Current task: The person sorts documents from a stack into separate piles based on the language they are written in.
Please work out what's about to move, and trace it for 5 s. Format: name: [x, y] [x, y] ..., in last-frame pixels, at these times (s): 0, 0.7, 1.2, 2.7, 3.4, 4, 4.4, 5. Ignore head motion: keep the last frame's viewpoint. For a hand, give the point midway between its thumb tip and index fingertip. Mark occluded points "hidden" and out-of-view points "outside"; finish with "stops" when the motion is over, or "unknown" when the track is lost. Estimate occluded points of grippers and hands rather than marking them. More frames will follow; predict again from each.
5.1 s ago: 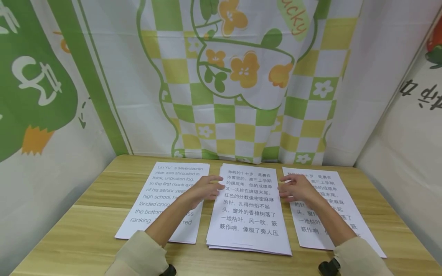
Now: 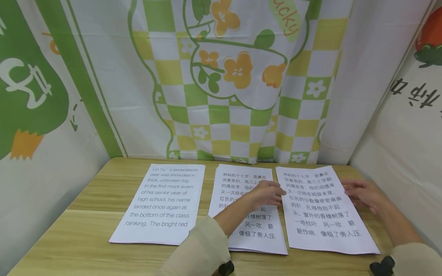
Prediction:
left hand: [276, 189] [280, 191] [274, 190] [220, 175] [212, 178] stops
right hand: [331, 187] [337, 186] [327, 183] [270, 180] [269, 181] stops

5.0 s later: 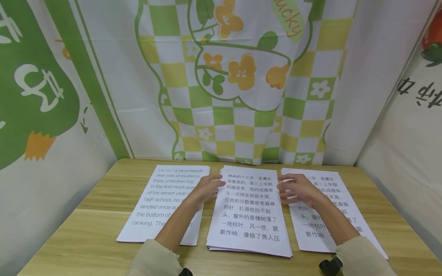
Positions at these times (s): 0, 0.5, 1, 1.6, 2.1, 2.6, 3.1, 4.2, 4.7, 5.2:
white sheet with Chinese text: [249, 208] [249, 207] [247, 207] [250, 208] [252, 209] [254, 208] [257, 208] [270, 205] [281, 205] [297, 204]
left hand: [218, 179] [215, 177] [214, 176] [212, 180] [216, 183] [217, 182] [219, 181] [229, 179] [239, 179] [252, 181]
right hand: [270, 182] [272, 180] [270, 179] [271, 182] [269, 186] [270, 183] [272, 182] [287, 178] [296, 178] [312, 177]

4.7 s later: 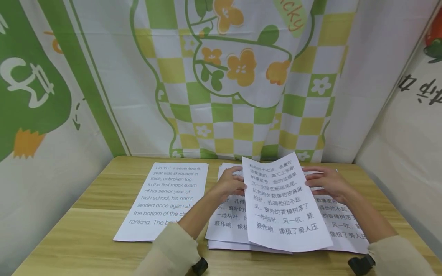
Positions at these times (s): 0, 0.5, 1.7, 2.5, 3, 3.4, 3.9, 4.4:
white sheet with Chinese text: [280, 202] [296, 202] [321, 205] [324, 207] stops
left hand: [238, 176] [251, 179] [279, 189] [283, 194] [285, 195] [284, 196] [267, 188] [248, 180]
right hand: [296, 175] [311, 175] [335, 179] [341, 185] [341, 189] [333, 186] [302, 180] [280, 179]

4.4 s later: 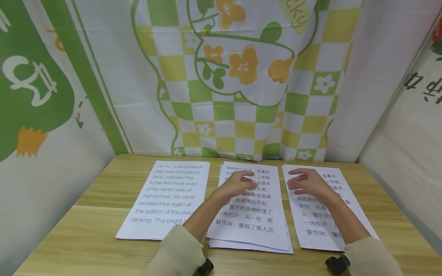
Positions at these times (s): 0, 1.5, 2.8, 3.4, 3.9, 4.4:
left hand: [249, 179] [220, 175] [218, 175] [221, 179] stops
right hand: [281, 178] [271, 178] [272, 177] [271, 179] [271, 178] [274, 176]

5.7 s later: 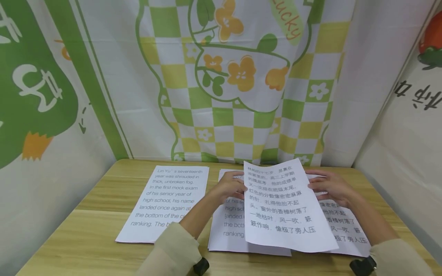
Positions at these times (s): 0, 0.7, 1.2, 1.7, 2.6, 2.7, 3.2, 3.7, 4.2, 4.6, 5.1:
white sheet with Chinese text: [284, 205] [300, 209] [311, 209] [319, 210] [327, 210] stops
left hand: [239, 180] [253, 183] [262, 186] [271, 192] [282, 198] [282, 199] [283, 198] [281, 198] [270, 190] [256, 188] [238, 186]
right hand: [298, 177] [310, 180] [325, 181] [332, 182] [338, 183] [337, 184] [342, 186] [341, 186] [321, 184] [301, 184] [282, 186]

